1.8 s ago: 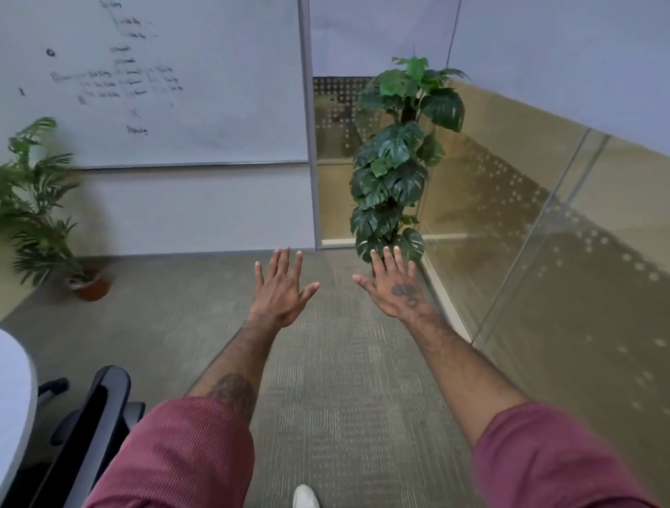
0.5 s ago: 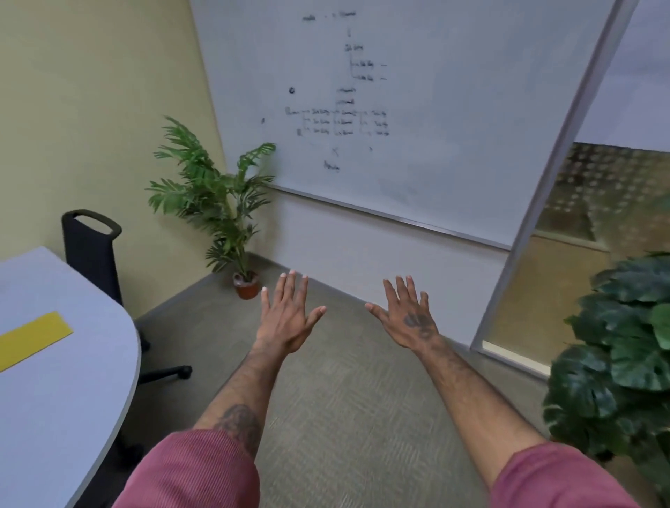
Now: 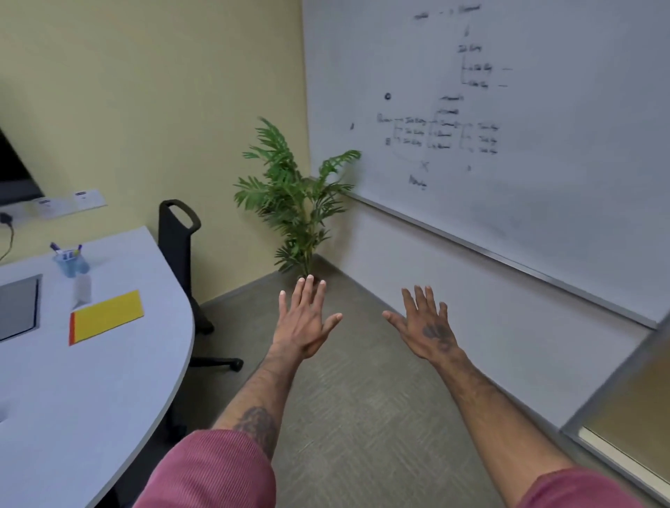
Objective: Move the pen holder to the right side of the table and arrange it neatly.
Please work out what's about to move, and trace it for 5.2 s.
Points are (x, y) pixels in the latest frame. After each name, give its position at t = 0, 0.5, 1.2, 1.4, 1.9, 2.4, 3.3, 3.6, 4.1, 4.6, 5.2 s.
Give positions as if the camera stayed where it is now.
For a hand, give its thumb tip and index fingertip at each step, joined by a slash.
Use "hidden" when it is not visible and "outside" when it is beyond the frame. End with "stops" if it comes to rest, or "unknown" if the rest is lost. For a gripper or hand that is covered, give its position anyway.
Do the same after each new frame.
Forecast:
blue pen holder with pens: (70, 263) (70, 263) (70, 263) (70, 263) (70, 263) (70, 263) (70, 263) (70, 263) (70, 263) (72, 262) (46, 255)
left hand: (339, 311)/(320, 279) (281, 247)/(266, 226) (267, 202)/(252, 189) (262, 196)/(245, 185) (223, 183)/(206, 174) (184, 178)/(166, 173) (133, 185)/(104, 194) (106, 204)/(76, 215) (89, 245)/(53, 249) (79, 261)/(54, 267) (60, 260)/(40, 270)
right hand: (388, 311)/(407, 289) (319, 246)/(336, 234) (294, 201)/(302, 193) (286, 194)/(293, 186) (249, 179)/(254, 173) (207, 172)/(209, 167) (144, 180)/(133, 179) (119, 193)/(107, 196) (101, 231)/(83, 230) (89, 258)/(70, 260) (60, 255)/(43, 252)

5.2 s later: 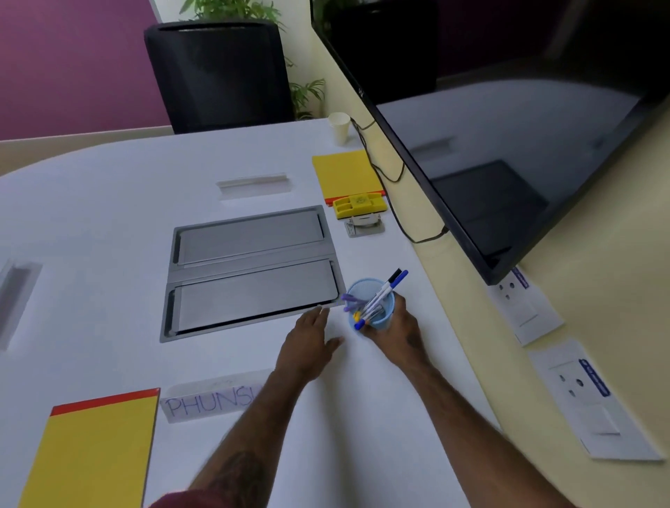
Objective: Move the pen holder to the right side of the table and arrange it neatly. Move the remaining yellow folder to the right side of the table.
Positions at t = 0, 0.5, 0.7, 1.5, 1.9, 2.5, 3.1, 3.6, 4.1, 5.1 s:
blue pen holder with pens: (370, 304) (375, 250) (378, 242) stops
yellow folder with red edge: (92, 456) (92, 456) (92, 456) (92, 456) (92, 456) (92, 456) (97, 471) (89, 493) (150, 403) (394, 329)
left hand: (341, 335)/(325, 306) (350, 352)/(334, 321) (351, 351)/(335, 320) (349, 354)/(333, 322) (328, 350)/(310, 311) (88, 456)/(67, 403) (58, 484)/(20, 477) (22, 488)/(10, 497) (73, 396)/(80, 390) (343, 356)/(326, 331)
right hand: (356, 332)/(384, 296) (363, 266)/(391, 241) (365, 254)/(393, 232) (377, 277)/(406, 253) (356, 316)/(381, 283) (141, 437)/(190, 391) (101, 487)/(138, 432) (125, 461)/(117, 469) (192, 379)/(185, 369) (437, 309)/(434, 297)

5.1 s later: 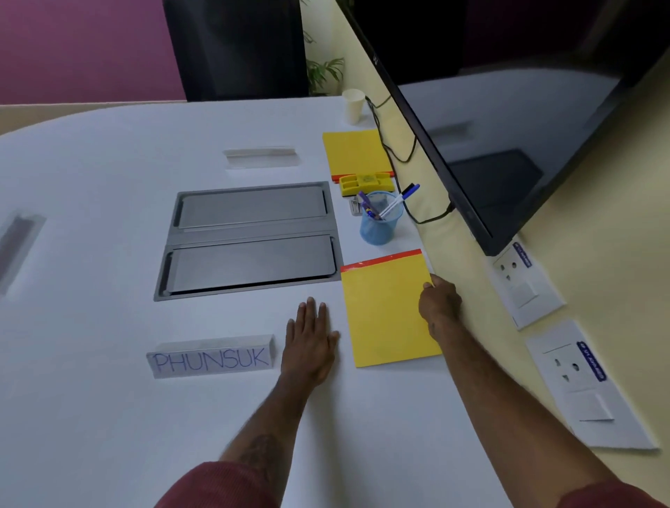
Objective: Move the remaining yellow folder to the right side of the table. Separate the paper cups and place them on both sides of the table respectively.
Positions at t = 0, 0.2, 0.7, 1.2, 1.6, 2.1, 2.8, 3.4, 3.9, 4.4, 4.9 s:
yellow folder with red edge: (389, 308) (392, 306) (398, 306) (406, 302) (406, 301) (406, 302) (406, 302) (406, 302) hidden hidden hidden
left hand: (334, 328)/(319, 302) (333, 331)/(321, 305) (333, 330)/(320, 303) (333, 331)/(321, 303) (331, 329)/(315, 299) (241, 307)/(224, 257) outside unknown
right hand: (435, 289)/(433, 278) (432, 292)/(438, 282) (345, 316)/(361, 285) (363, 309)/(373, 282) (355, 305)/(371, 276) (298, 297)/(327, 254) (57, 360)/(132, 256) unknown

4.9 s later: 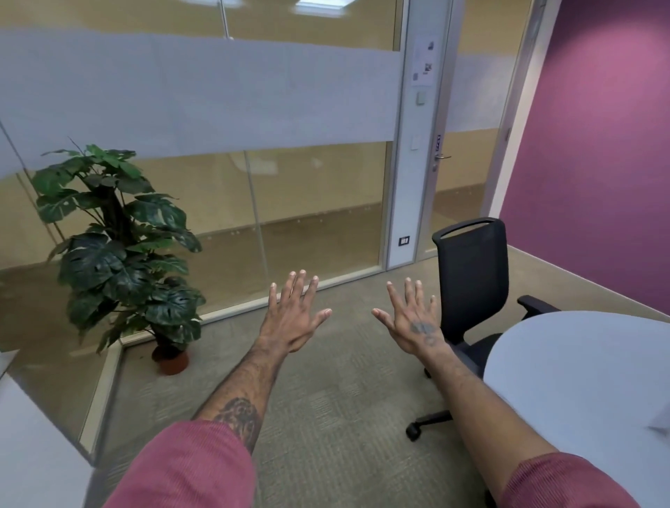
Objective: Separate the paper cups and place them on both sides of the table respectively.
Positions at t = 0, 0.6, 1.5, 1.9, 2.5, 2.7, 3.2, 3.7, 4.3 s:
left hand: (328, 307)/(313, 275) (338, 243)/(326, 223) (346, 200)/(343, 187) (372, 187)/(369, 176) (403, 177)/(403, 168) (412, 174)/(413, 165) (436, 170)/(438, 164) (473, 166)/(476, 159) (532, 164)/(541, 159)
right hand: (376, 308)/(391, 282) (367, 245)/(379, 230) (366, 205)/(379, 198) (389, 192)/(401, 186) (417, 182)/(430, 178) (425, 179)/(439, 175) (449, 177)/(463, 175) (484, 173)/(499, 172) (545, 175)/(565, 174)

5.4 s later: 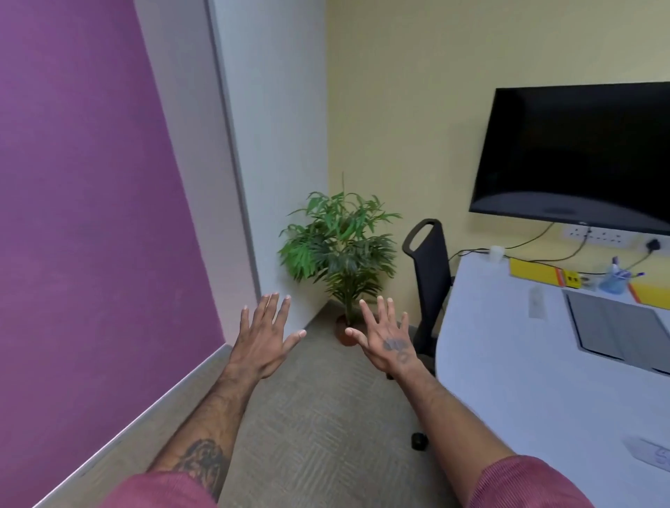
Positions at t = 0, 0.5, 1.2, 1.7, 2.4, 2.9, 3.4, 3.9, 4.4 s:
white paper cup: (496, 255) (496, 255) (496, 255) (496, 255) (496, 255) (496, 255) (497, 254) (498, 254) (497, 240)
left hand: (304, 330)/(285, 293) (348, 265)/(340, 243) (388, 231)/(387, 216) (429, 218)/(429, 206) (462, 213)/(467, 212) (481, 237)/(483, 229) (493, 254)/(492, 243) (495, 257)/(496, 247) (495, 243)/(495, 234)
right hand: (350, 327)/(364, 300) (387, 273)/(405, 259) (418, 243)/(438, 237) (455, 231)/(474, 228) (486, 231)/(505, 230) (494, 238)/(510, 239) (495, 249)/(508, 247) (493, 249)/(507, 245) (491, 233)/(508, 227)

